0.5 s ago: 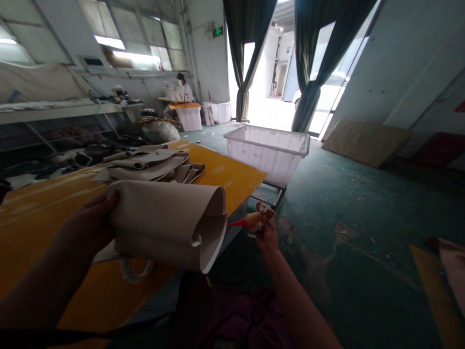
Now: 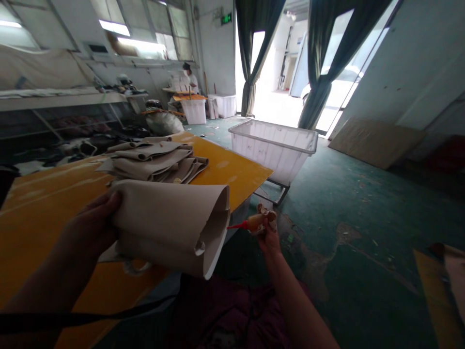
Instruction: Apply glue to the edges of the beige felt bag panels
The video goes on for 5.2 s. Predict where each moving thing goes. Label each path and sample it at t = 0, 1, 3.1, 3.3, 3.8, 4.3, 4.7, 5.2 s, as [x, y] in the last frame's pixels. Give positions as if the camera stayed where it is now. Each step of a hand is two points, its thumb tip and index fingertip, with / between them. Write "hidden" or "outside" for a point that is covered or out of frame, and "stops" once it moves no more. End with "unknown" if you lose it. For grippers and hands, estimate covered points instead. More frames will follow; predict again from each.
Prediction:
beige felt bag panel: [173, 226] [170, 238] [167, 249] [176, 238] [197, 214] [215, 193] [211, 214] [210, 214]
glue bottle with red nozzle: [256, 223] [252, 251] [253, 290] [250, 300] [259, 275] [266, 256] [271, 244] [268, 242]
left hand: [129, 196]/[128, 192] [121, 215]/[123, 207] [137, 232]/[143, 220] unknown
right hand: [263, 218]/[266, 215] [266, 247]/[265, 238] [267, 287]/[266, 271] [269, 292]/[264, 282] unknown

